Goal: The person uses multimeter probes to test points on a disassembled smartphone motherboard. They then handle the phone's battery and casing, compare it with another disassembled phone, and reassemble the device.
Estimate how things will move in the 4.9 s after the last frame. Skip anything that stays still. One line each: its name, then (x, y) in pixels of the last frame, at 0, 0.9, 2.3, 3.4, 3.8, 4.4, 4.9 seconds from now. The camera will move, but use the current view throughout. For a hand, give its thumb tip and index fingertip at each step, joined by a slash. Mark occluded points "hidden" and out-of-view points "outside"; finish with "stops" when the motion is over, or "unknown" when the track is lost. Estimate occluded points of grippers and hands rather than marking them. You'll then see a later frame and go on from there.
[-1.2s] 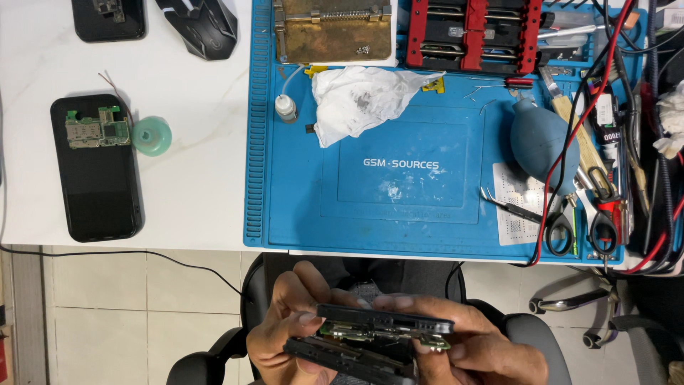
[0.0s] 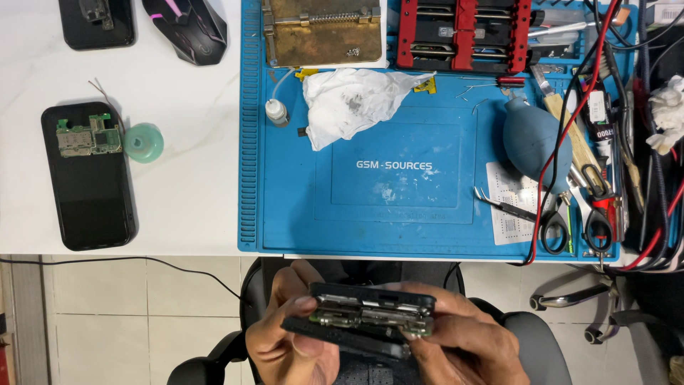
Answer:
partly disassembled black smartphone: (363, 319) (359, 305) (360, 302) (365, 311) (363, 322) (363, 321) (362, 312)
left hand: (312, 342)/(318, 306) (313, 327)/(320, 297) (314, 327)/(314, 296) (315, 337)/(316, 308) (310, 343)/(311, 313) (313, 340)/(314, 309) (313, 333)/(317, 303)
right hand: (407, 334)/(425, 335) (404, 323)/(427, 322) (406, 325)/(429, 322) (416, 321)/(441, 325) (417, 329)/(439, 339) (430, 339)/(436, 330) (424, 332)/(433, 325)

